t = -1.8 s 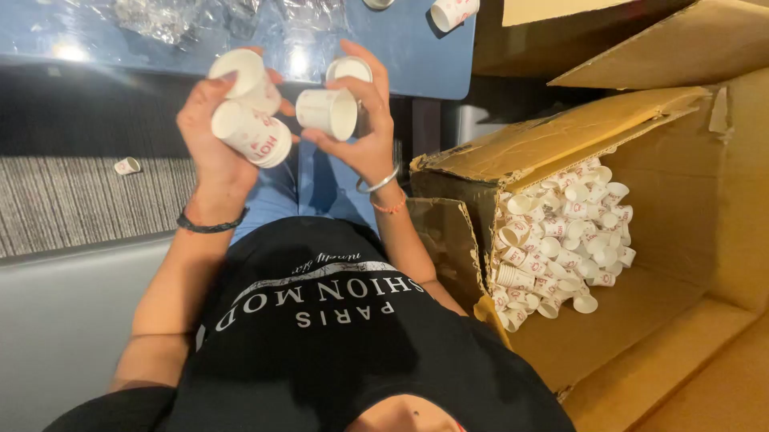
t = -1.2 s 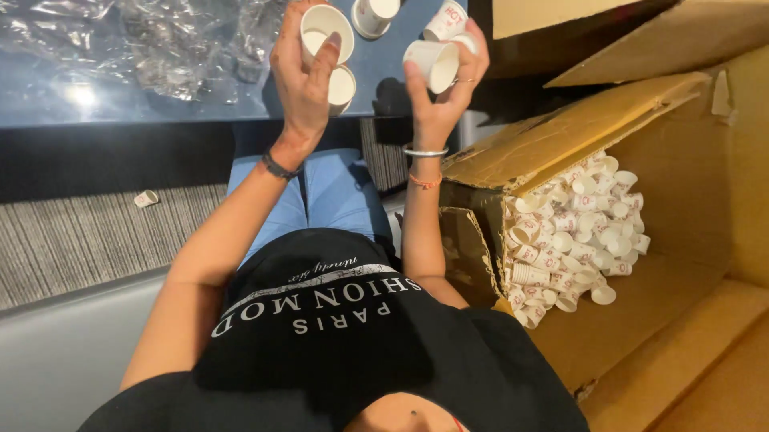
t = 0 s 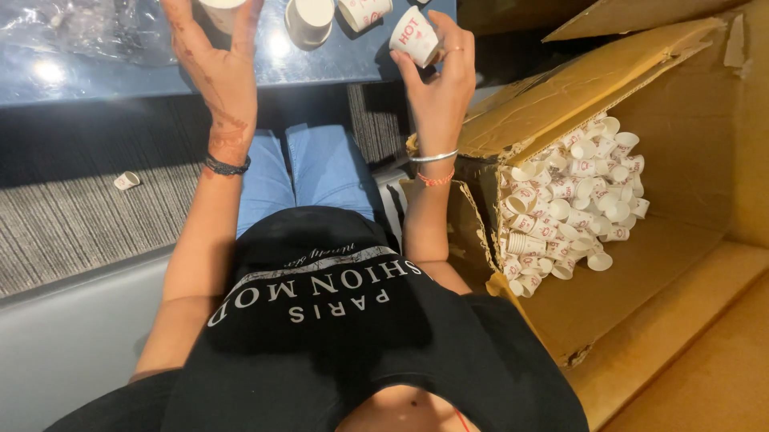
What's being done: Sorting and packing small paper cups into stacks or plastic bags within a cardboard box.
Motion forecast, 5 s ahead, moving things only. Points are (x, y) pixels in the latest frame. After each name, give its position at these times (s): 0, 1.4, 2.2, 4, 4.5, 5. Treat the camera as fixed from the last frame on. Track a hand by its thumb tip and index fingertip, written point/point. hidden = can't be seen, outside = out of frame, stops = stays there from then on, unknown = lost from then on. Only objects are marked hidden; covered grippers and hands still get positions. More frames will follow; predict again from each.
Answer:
white paper cup with red print: (415, 36) (383, 30) (383, 30) hidden hidden hidden
crumpled clear plastic bags: (90, 26) (132, 47) (41, 154) (50, 385) (50, 385) hidden
stack of white paper cups: (309, 19) (309, 19) (309, 19) hidden hidden (199, 16)
left hand: (246, 17)/outside (145, 34)/(42, 4) (83, 156)/(23, 94) (99, 138)/(83, 132) unknown

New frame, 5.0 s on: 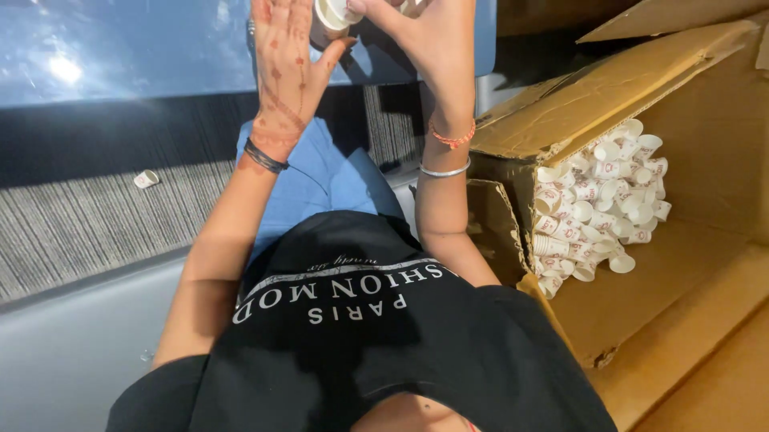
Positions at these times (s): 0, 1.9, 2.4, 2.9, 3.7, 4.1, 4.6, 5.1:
left hand: (342, 45)/outside (325, 50)/outside (333, 51)/outside (328, 49)/outside (329, 60)/outside (335, 58)/outside (342, 56)/outside (343, 53)/(324, 2)
right hand: outside (351, 16)/(378, 13) unknown

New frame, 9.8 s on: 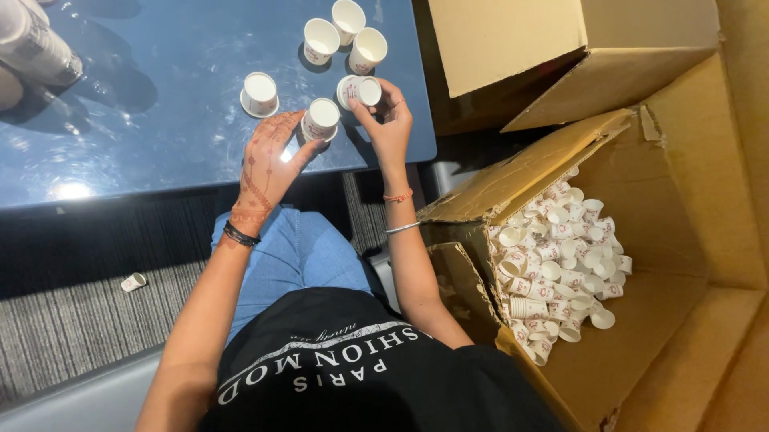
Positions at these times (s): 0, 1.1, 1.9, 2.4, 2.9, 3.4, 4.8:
white paper cup with red print: (361, 92) (380, 90) (332, 112) (332, 112) (332, 112) (332, 112) hidden
white paper cup with red print: hidden (353, 97) (353, 97) (357, 93) (356, 91) (363, 89) (325, 103)
left hand: (318, 146)/(303, 115) (319, 148)/(307, 117) (321, 146)/(310, 116) (319, 145)/(310, 118) (320, 143)/(310, 117) (319, 142)/(309, 117) (306, 134)/(299, 111)
right hand: (352, 102)/(368, 81) (377, 103)/(392, 78) (367, 102)/(375, 80) (350, 112)/(375, 76) (350, 109)/(367, 83) (354, 105)/(374, 81) (331, 127)/(347, 86)

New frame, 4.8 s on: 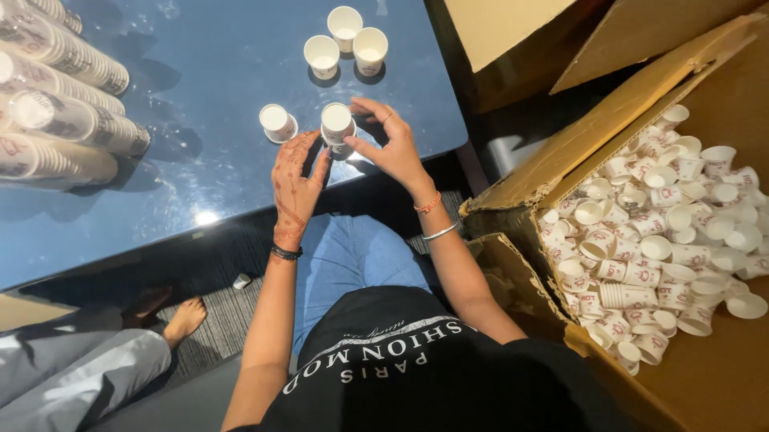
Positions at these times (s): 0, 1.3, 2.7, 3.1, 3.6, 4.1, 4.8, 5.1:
right hand: (348, 141)/(355, 99) (346, 149)/(355, 112) stops

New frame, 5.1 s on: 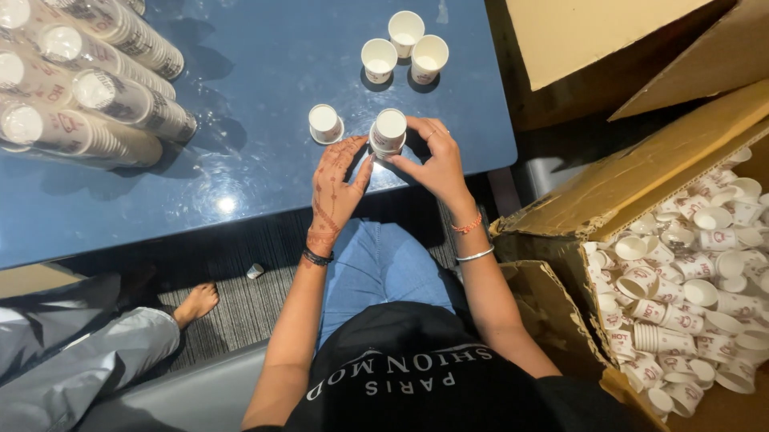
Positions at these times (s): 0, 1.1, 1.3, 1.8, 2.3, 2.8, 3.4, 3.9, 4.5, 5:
stack of white paper cups: (387, 134) (393, 137) (391, 139) (388, 144) (388, 144) (388, 144) (404, 132) (402, 137) (396, 128) (395, 131)
white paper cup with red print: (428, 59) (428, 59) (428, 59) (428, 59) (428, 85) (396, 109) (387, 107) (390, 109) (403, 111) (399, 121)
left hand: (371, 161)/(366, 139) (372, 162)/(367, 143) (371, 163)/(366, 143) (374, 168)/(367, 140) (352, 160)/(352, 148) (399, 128)/(377, 97) (407, 119)/(362, 83) (404, 122)/(363, 80) (410, 138)/(374, 94) (349, 132)/(299, 92)
right hand: (390, 158)/(402, 122) (389, 161)/(403, 124) (388, 162)/(402, 126) (419, 105)/(438, 76) (436, 82)/(444, 83) (415, 125)/(436, 81) (398, 135)/(419, 98) (396, 142)/(424, 98) (385, 159)/(421, 98) (379, 155)/(401, 99)

